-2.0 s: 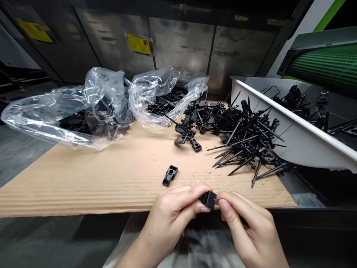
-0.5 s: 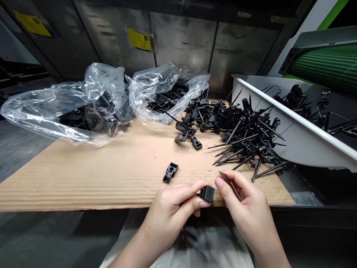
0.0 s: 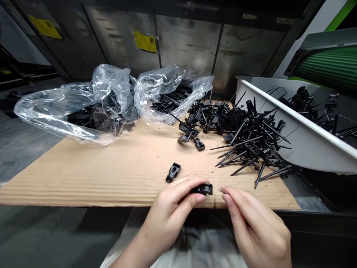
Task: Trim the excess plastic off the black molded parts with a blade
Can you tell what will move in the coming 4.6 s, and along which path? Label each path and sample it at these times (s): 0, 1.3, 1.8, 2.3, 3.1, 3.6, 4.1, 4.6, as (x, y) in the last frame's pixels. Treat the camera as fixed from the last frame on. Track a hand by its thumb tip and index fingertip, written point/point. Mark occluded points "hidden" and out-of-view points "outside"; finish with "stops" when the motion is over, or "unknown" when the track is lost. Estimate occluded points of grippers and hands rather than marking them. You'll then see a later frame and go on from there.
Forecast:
black molded plastic clip: (202, 189) (205, 199) (206, 200) (203, 197) (211, 212) (207, 206) (206, 207) (205, 204)
metal trimming blade: (222, 191) (217, 201) (215, 206) (226, 213) (218, 210) (234, 227) (234, 205) (237, 210)
left hand: (201, 196)/(211, 182) (206, 200)/(216, 202) (205, 202)/(218, 202) (200, 201)/(212, 189) (206, 209)/(220, 212) (203, 210)/(216, 200) (205, 210)/(221, 202) (203, 211)/(215, 203)
right hand: (228, 203)/(220, 194) (221, 203)/(215, 213) (218, 208)/(220, 230) (221, 213)/(211, 217) (222, 216)/(219, 230) (227, 235)/(217, 232) (216, 203)/(213, 207) (229, 203)/(218, 218)

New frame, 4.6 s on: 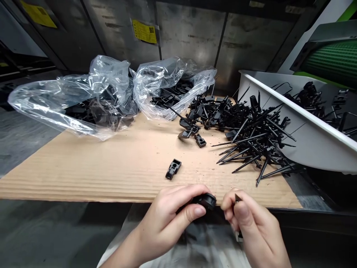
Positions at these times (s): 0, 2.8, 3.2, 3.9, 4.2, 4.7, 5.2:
black molded plastic clip: (173, 169) (204, 194) (203, 194) (204, 191) (202, 194) (203, 191) (204, 198)
metal trimming blade: (238, 208) (226, 202) (213, 197) (235, 208) (221, 204) (217, 200) (214, 209)
left hand: (203, 209)/(216, 200) (205, 198)/(210, 187) (200, 195)/(213, 188) (201, 192)/(213, 187) (198, 194)/(211, 188) (199, 196)/(212, 191) (203, 199)/(214, 195)
right hand: (230, 201)/(219, 215) (228, 209)/(218, 204) (219, 202)/(210, 205) (237, 222)/(223, 206) (226, 216)/(215, 200) (226, 203)/(219, 196) (222, 220)/(214, 209)

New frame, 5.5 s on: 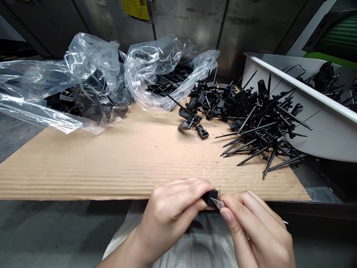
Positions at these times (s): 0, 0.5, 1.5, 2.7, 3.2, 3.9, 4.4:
black molded plastic clip: (210, 198) (210, 198) (200, 182) (209, 200) (208, 198) (214, 202) (215, 209)
metal trimming blade: (218, 203) (222, 207) (240, 196) (216, 205) (231, 198) (222, 201) (235, 237)
left hand: (207, 198)/(218, 192) (207, 198)/(216, 192) (201, 193)/(206, 182) (205, 199)/(220, 198) (205, 202)/(216, 195) (205, 209)/(218, 202) (209, 211)/(223, 201)
right hand: (226, 213)/(218, 203) (228, 217)/(221, 207) (233, 210)/(224, 187) (221, 209)/(217, 226) (235, 208)/(225, 207) (226, 205)/(234, 230) (229, 234)/(227, 249)

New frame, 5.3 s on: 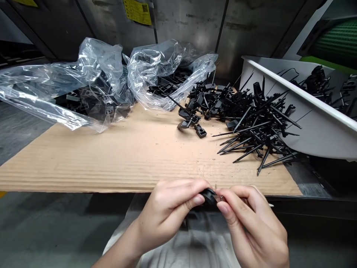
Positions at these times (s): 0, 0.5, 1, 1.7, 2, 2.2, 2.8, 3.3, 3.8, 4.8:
metal trimming blade: (218, 198) (225, 197) (241, 199) (218, 197) (218, 196) (218, 196) (233, 198) (235, 213) (218, 200) (217, 199)
left hand: (202, 197)/(216, 198) (204, 200)/(222, 198) (204, 199)/(221, 195) (204, 200)/(221, 194) (204, 199)/(223, 195) (204, 197)/(221, 196) (205, 197)/(220, 194) (203, 196)/(220, 191) (202, 196)/(219, 189) (201, 194)/(218, 188)
right hand: (223, 206)/(216, 194) (230, 203)/(219, 196) (227, 188)/(222, 201) (222, 201)/(213, 206) (221, 200)/(211, 203) (219, 199)/(209, 198) (219, 193)/(220, 184) (231, 196)/(218, 187) (219, 206)/(211, 210) (213, 206)/(205, 217)

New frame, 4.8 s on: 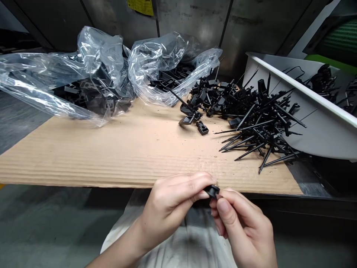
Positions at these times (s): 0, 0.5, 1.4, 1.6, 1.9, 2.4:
metal trimming blade: (219, 197) (238, 204) (232, 191) (224, 197) (218, 198) (229, 212)
left hand: (203, 191)/(221, 186) (209, 191)/(222, 188) (211, 183)/(221, 199) (210, 181)/(217, 197) (208, 182)/(214, 200) (208, 182)/(212, 199)
right hand: (215, 203)/(206, 214) (220, 199)/(219, 195) (235, 198)/(222, 178) (231, 208)/(225, 201) (225, 204)/(218, 209) (225, 217)/(221, 219)

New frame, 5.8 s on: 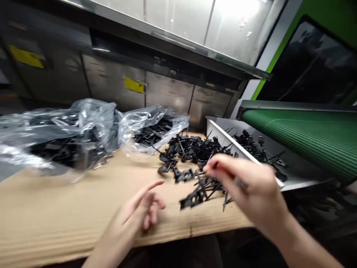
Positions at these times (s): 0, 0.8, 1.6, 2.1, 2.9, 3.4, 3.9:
metal trimming blade: (241, 183) (225, 219) (215, 211) (190, 210) (189, 204) (185, 202) (191, 221)
black plastic sprue runner: (201, 182) (189, 205) hidden hidden hidden hidden hidden
black molded plastic clip: (191, 200) (178, 219) (178, 209) (178, 209) (180, 210) (179, 214) (176, 217)
right hand: (214, 166)/(211, 165) (204, 201)/(200, 198) (204, 198)/(204, 190) (197, 217)/(190, 211) (196, 209)/(191, 215) (185, 206)/(183, 208) (200, 229)/(190, 219)

